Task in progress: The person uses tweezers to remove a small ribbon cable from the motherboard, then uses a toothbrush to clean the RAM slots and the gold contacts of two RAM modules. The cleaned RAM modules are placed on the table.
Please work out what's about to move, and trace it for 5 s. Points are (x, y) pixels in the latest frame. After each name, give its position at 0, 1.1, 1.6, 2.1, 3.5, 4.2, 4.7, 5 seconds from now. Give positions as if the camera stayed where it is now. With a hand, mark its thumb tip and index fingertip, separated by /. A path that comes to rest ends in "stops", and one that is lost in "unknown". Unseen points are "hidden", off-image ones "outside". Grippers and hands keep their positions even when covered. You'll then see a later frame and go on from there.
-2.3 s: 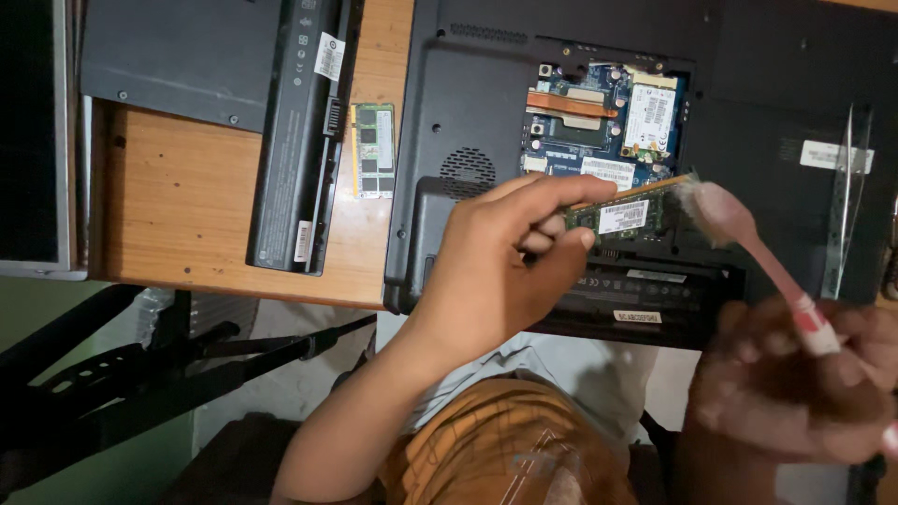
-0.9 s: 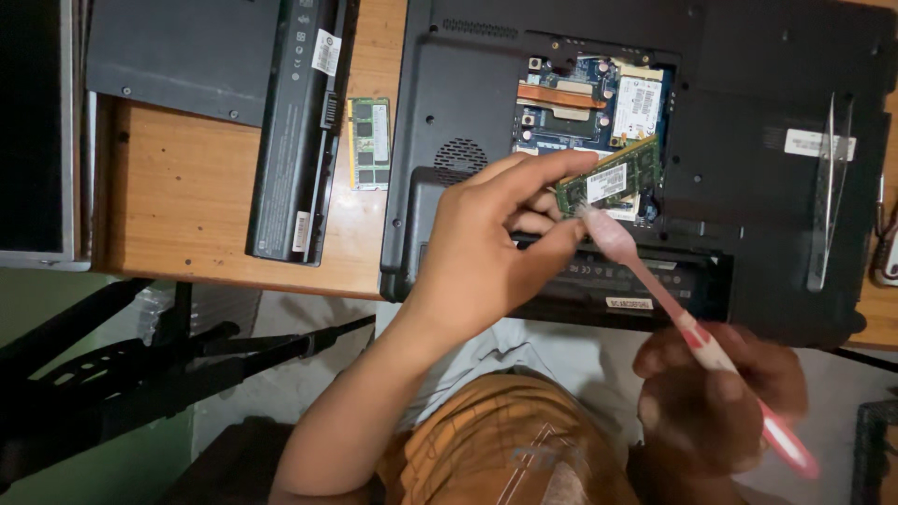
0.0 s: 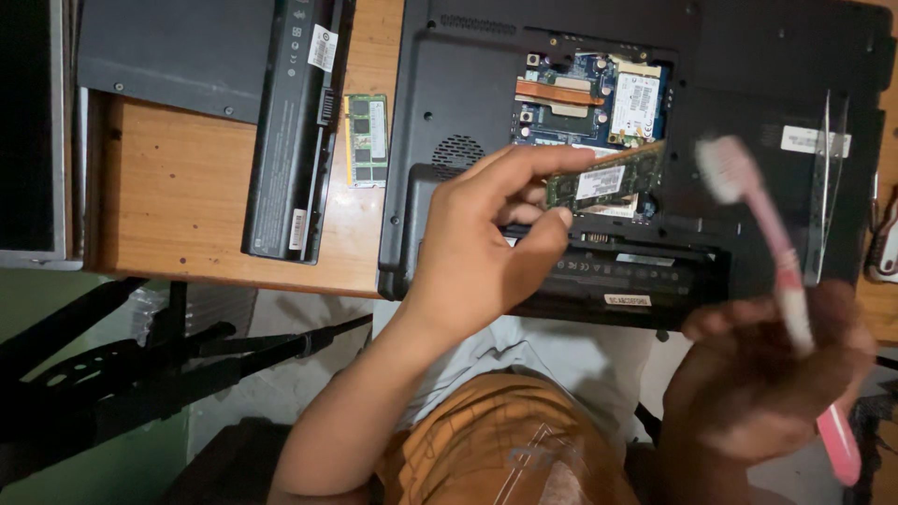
pink and white toothbrush: (790, 288) (747, 259) (702, 352) (724, 359) (711, 327) (719, 335) (685, 345) (738, 375)
green RAM module: (603, 180) (596, 218) (606, 229) (608, 234) (592, 226) (595, 216) stops
left hand: (556, 219)/(586, 161) (583, 241)/(597, 157) (591, 265)/(612, 179) (593, 274)/(610, 193) (582, 254)/(599, 169) (574, 247)/(595, 173) (571, 243)/(594, 175) (569, 234)/(585, 161)
right hand: (828, 348)/(795, 301) (652, 307)/(687, 253) (766, 408)/(727, 351) (788, 403)/(743, 361) (768, 383)/(751, 360) (767, 400)/(732, 371) (746, 412)/(745, 381) (761, 444)/(766, 407)

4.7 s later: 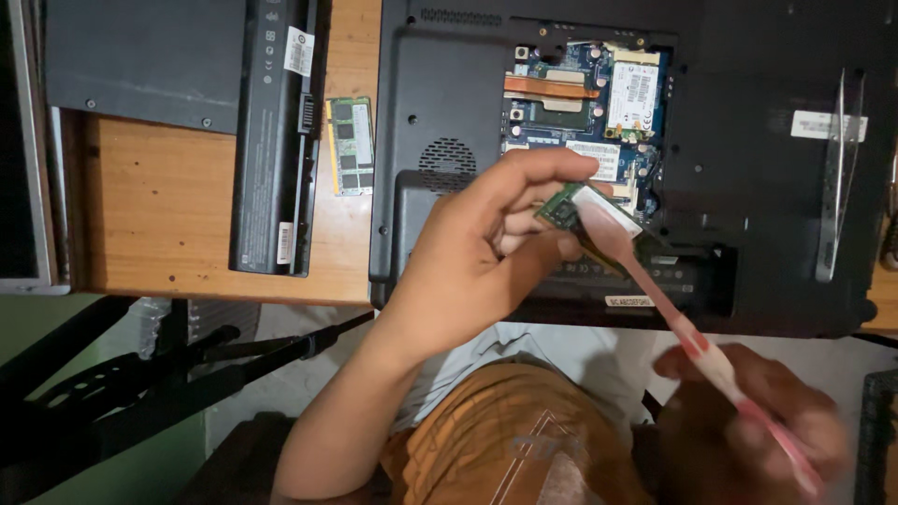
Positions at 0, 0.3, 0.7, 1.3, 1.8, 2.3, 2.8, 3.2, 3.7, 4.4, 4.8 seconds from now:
pink and white toothbrush: (695, 345) (751, 374) (745, 415) (752, 422) (800, 397) (765, 402) (742, 376) (781, 387) (796, 369) (835, 345) (780, 289)
green RAM module: (591, 224) (597, 221) (603, 217) (616, 237) (619, 229) (586, 211) (612, 233) (610, 201) (277, 143) (427, 167) (694, 296)
left hand: (568, 246)/(591, 172) (565, 236)/(581, 157) (572, 241)/(585, 154) (586, 245)/(575, 190) (574, 243)/(587, 212) (580, 232)/(571, 214) (564, 248)/(555, 250) (558, 216)/(544, 202) (270, 184)/(256, 184) (437, 221)/(435, 196) (638, 336)/(685, 330)
right hand: (760, 417)/(759, 383) (776, 448)/(781, 409) (764, 470)/(778, 442) (796, 469)/(786, 445) (785, 448)/(750, 394) (762, 457)/(736, 395) (761, 427)/(708, 395) (830, 441)/(820, 401) (806, 423)/(799, 386) (797, 416)/(796, 373) (791, 394)/(790, 347)

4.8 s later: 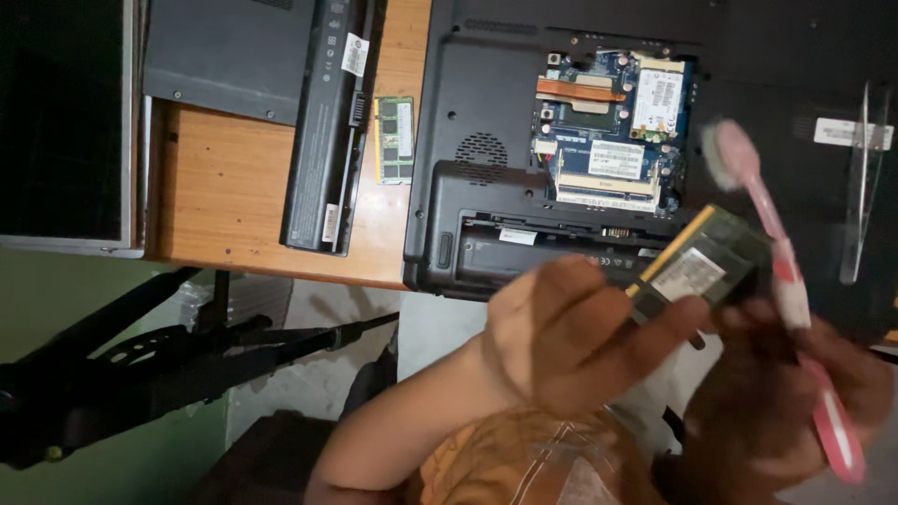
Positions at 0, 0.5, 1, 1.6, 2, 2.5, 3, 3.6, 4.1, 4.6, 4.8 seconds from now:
pink and white toothbrush: (789, 285) (895, 271) hidden hidden hidden hidden (777, 328) (763, 330) (693, 348) (675, 343) (766, 324)
green RAM module: (695, 269) (741, 168) (778, 89) (751, 134) stops
green RAM module: (394, 139) (394, 139) (394, 139) (374, 105) (359, 81) (338, 48) (642, 178) (633, 183) (633, 178) (640, 197) (637, 197)
left hand: (647, 314)/(687, 301) (743, 247)/(744, 225) (746, 186)/(757, 170) (384, 190)/(400, 72) (377, 179)/(406, 58) (376, 76)/(346, 60) (614, 190)/(636, 147) (586, 212)/(613, 150) (575, 225)/(616, 146) (578, 233)/(623, 161) (574, 233)/(618, 165)
right hand: (801, 383)/(803, 343) (880, 361)/(873, 322) outside (875, 415)/(844, 364) (863, 406)/(830, 361) (838, 407)/(818, 368) (788, 411)/(786, 376) (769, 397)/(758, 358) (754, 385)/(718, 349) (735, 383)/(715, 347) (775, 376)/(732, 344)

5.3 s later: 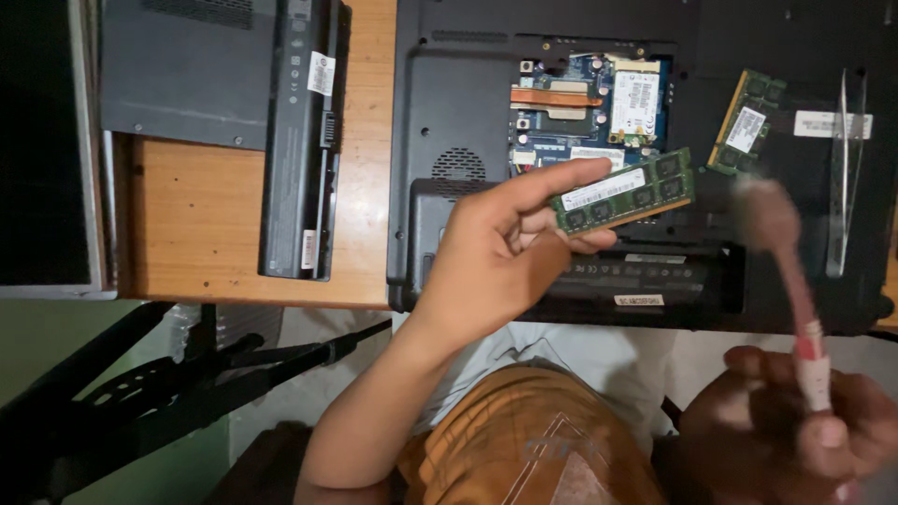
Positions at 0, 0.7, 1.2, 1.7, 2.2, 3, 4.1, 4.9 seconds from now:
pink and white toothbrush: (810, 348) (789, 354) (789, 336) (747, 406) (704, 382) (770, 353) (727, 359) (740, 357)
green RAM module: (624, 194) (631, 196) (627, 202) (635, 203) (629, 192) (620, 189) (616, 222) (621, 205)
left hand: (560, 243)/(603, 166) (566, 248)/(607, 167) (563, 248)/(606, 175) (565, 251)/(613, 172) (565, 253)/(610, 167) (566, 247)/(604, 167) (571, 241)/(602, 224) (642, 286)/(616, 243)
right hand: (827, 398)/(807, 375) (815, 392)/(740, 369) (829, 405)/(816, 382) (772, 422)/(761, 372) (712, 412)/(679, 376) (807, 411)/(737, 373) (778, 422)/(777, 386) (778, 407)/(755, 385)

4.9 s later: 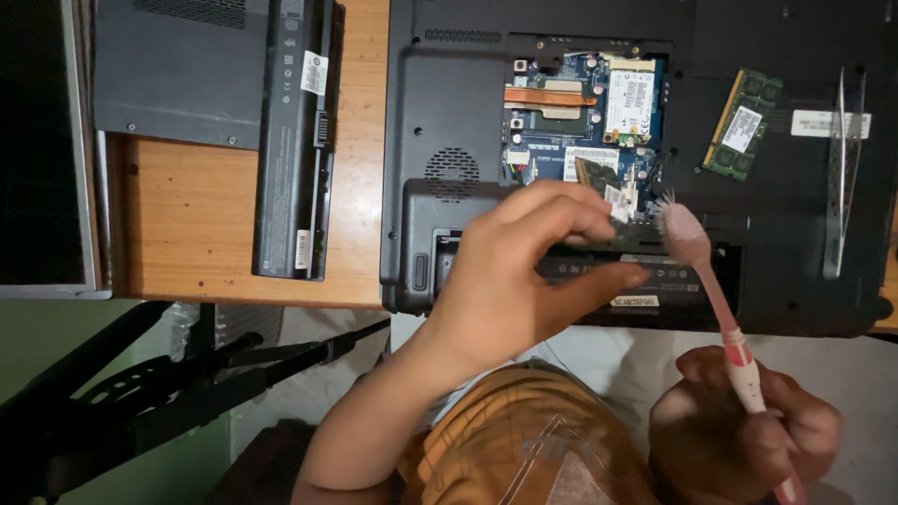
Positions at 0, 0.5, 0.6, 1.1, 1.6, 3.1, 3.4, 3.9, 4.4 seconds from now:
pink and white toothbrush: (738, 353) (716, 360) (686, 356) (775, 352) (751, 366) (824, 331) (882, 322) outside outside
green RAM module: (609, 201) (640, 234) (647, 238) (637, 227) (631, 223) (368, 128) (364, 128) (370, 111) (370, 111)
left hand: (632, 283)/(605, 239) (593, 241)/(598, 219) (582, 232)/(591, 210) (576, 218)/(574, 199) (570, 218)/(565, 204) (344, 169)/(345, 161) (339, 164)/(340, 161) (587, 184)/(599, 120) (714, 166)/(787, 97)
right hand: (776, 404)/(753, 382) (757, 405)/(745, 380) (749, 404)/(740, 379) (788, 408)/(773, 373) (770, 413)/(760, 374) (831, 409)/(840, 378) (860, 406)/(847, 366) (825, 439)/(867, 403) (891, 443)/(891, 385)

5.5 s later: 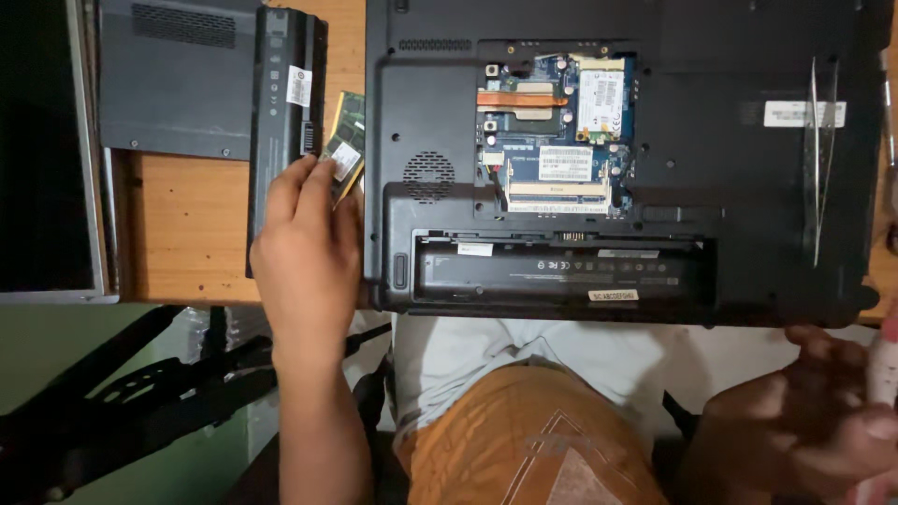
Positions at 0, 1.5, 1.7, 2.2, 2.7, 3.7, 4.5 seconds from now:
pink and white toothbrush: (887, 351) (835, 241) (817, 278) (761, 304) (729, 289) (728, 301) (717, 260)
left hand: (349, 194)/(327, 161) (334, 198)/(328, 189) (332, 200)/(326, 193) (339, 203)/(331, 196) (341, 200)/(336, 194) (347, 201)/(335, 195) (336, 203)/(330, 198)
right hand: (861, 420)/(848, 355) (831, 351)/(837, 340) (839, 356)/(834, 362) (807, 334)/(804, 343) (784, 297)/(774, 284) (747, 294)/(732, 320) (722, 257)/(726, 257)

